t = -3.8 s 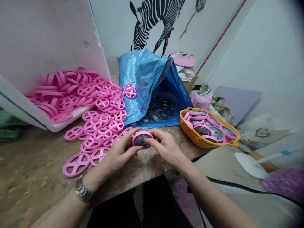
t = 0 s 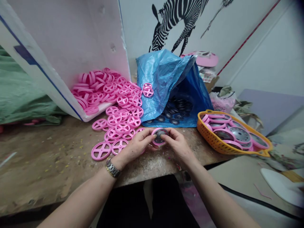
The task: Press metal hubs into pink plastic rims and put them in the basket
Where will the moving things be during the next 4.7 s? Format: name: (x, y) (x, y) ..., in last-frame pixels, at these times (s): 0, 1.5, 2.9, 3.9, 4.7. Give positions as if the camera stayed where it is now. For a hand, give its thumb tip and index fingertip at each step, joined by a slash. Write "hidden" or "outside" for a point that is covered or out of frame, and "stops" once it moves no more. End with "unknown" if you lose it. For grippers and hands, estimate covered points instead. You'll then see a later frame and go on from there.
pink plastic rim: (159, 137) (189, 128) hidden hidden hidden
round metal hub: (160, 136) (187, 129) hidden hidden hidden
round metal hub: hidden hidden hidden (177, 120) (167, 144)
left hand: (159, 136)/(161, 133) (160, 140)/(160, 128) (149, 137)/(149, 133) (141, 133)/(142, 129) (149, 131)/(148, 132)
right hand: (161, 135)/(161, 133) (189, 128)/(188, 126) (218, 113)/(210, 111) (179, 120)/(177, 118) (177, 146)/(166, 142)

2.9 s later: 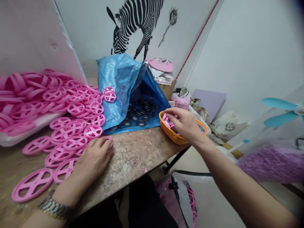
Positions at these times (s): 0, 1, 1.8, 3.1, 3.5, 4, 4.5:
pink plastic rim: hidden hidden (108, 152) (136, 169) (138, 172) (135, 175) (143, 171)
round metal hub: hidden (142, 124) (124, 153) (136, 168) (138, 174) (135, 176) (142, 172)
left hand: (112, 149)/(112, 144) (100, 146)/(102, 141) (105, 144)/(104, 144) (134, 171)/(138, 162) (136, 173)/(141, 171) (135, 168)/(137, 174) (143, 176)/(144, 168)
right hand: (168, 114)/(163, 113) (144, 124)/(143, 122) (135, 153)/(122, 152) (138, 169)/(138, 164) (139, 175)/(142, 171) (136, 177)/(139, 173) (147, 166)/(147, 169)

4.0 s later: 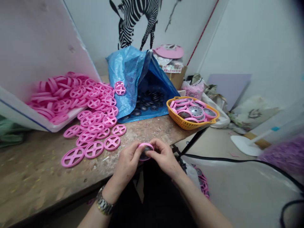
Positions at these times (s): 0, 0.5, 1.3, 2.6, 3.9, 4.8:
pink plastic rim: (145, 151) (152, 148) (223, 99) hidden hidden hidden
round metal hub: (145, 152) (151, 149) (222, 100) hidden hidden hidden
pink plastic rim: (112, 142) (112, 142) (112, 142) hidden (125, 141) (132, 142)
round metal hub: hidden hidden hidden hidden (139, 113) (138, 143)
left hand: (145, 145)/(147, 151) (151, 152)/(153, 146) (151, 149)/(153, 145) unknown
right hand: (146, 153)/(148, 150) (155, 144)/(155, 146) (226, 98)/(226, 97) (147, 130)/(145, 127) (138, 114)/(140, 110) (135, 137)/(141, 138)

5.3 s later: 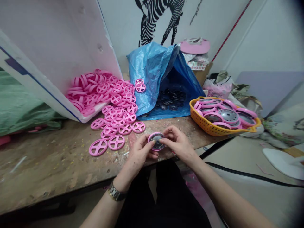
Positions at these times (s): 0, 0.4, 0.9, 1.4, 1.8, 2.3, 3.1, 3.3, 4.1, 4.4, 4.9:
pink plastic rim: (156, 141) (159, 143) (163, 147) (167, 146) (217, 108) (204, 104) stops
round metal hub: (157, 141) (160, 145) (163, 149) (166, 146) (216, 108) (204, 104) stops
pink plastic rim: (139, 127) (139, 127) (139, 127) (139, 127) (139, 127) (139, 127) hidden hidden (145, 134) (148, 134) (146, 133)
left hand: (158, 140)/(156, 137) (159, 143)/(161, 141) (161, 143)/(163, 147) (166, 149)/(167, 138) (159, 143)/(158, 132) (155, 145)/(157, 141) (145, 128)/(142, 127) (146, 134)/(144, 131) (149, 137)/(145, 123) (152, 139)/(147, 121) (149, 132)/(143, 123)
right hand: (159, 139)/(164, 137) (162, 144)/(160, 143) (164, 147)/(163, 148) (168, 146)/(169, 146) (216, 106)/(215, 102) (204, 100)/(205, 100) (169, 116)/(168, 114) (170, 112)/(171, 109) (172, 107)/(172, 108) (170, 110)/(174, 109) (171, 109)/(170, 111)

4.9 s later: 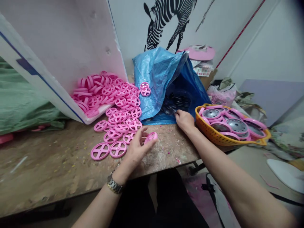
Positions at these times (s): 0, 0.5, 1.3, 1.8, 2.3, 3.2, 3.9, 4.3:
pink plastic rim: (151, 138) (153, 139) (164, 148) (171, 156) (176, 158) (235, 112) hidden hidden
round metal hub: (175, 112) (158, 139) (164, 149) (171, 157) (176, 159) (234, 111) hidden hidden
left hand: (155, 138)/(148, 128) (150, 132)/(156, 132) (166, 152)/(166, 144) (170, 159)/(173, 152) (177, 164)/(173, 147) (171, 153)/(169, 148) (174, 156)/(172, 152) (175, 157)/(174, 153)
right hand: (176, 114)/(175, 116) (163, 139)/(165, 140) (167, 149)/(169, 148) (173, 156)/(174, 156) (181, 159)/(180, 159) (241, 106)/(238, 107) (260, 132)/(253, 133) (247, 136)/(245, 129)

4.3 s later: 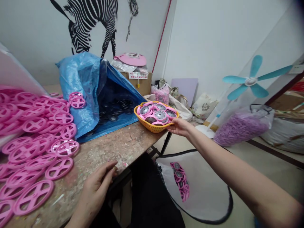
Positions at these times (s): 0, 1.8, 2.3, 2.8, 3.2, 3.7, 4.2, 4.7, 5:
yellow plastic basket: (156, 117) hidden (194, 169) (203, 176) (192, 128) (155, 120) stops
left hand: (115, 169)/(117, 163) (172, 170)/(172, 164) (172, 169)/(171, 165) (164, 167)/(159, 163) (149, 181)/(148, 173) (135, 212)/(141, 200) (72, 184)/(78, 170) (82, 154)/(73, 147) (88, 153)/(78, 135)

